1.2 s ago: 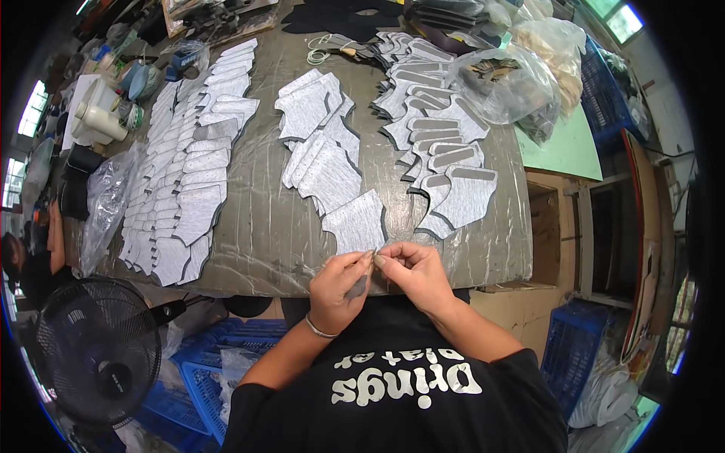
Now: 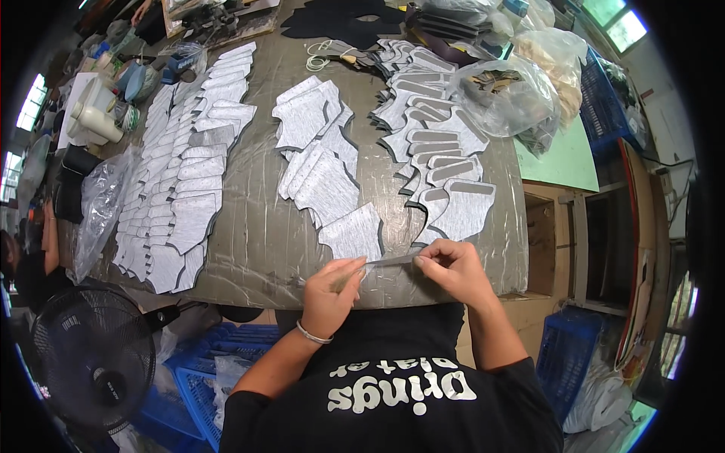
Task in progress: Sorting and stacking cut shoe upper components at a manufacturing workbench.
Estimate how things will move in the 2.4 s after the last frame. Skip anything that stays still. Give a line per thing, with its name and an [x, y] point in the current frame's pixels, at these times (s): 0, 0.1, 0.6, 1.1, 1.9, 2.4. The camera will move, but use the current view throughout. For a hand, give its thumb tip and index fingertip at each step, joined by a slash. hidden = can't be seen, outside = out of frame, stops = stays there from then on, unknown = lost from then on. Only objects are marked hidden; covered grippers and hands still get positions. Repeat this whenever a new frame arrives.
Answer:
light gray fabric shoe panel: [352, 234] [351, 234] [359, 255] [361, 262] stops
dark gray reinforcement strip: [391, 262] [398, 257] [372, 258] [359, 244] stops
bunch of gray strips: [342, 282] [360, 289] [350, 310] [347, 301] [349, 295] [348, 295]
left hand: [363, 281]/[365, 268] [361, 277]/[368, 258] [340, 299]/[355, 279] [332, 294]/[343, 268] [342, 285]/[342, 271] [332, 297]/[341, 270]
right hand: [419, 262]/[420, 262] [424, 258]/[426, 262] [403, 253]/[402, 260] [386, 242]/[387, 252] stops

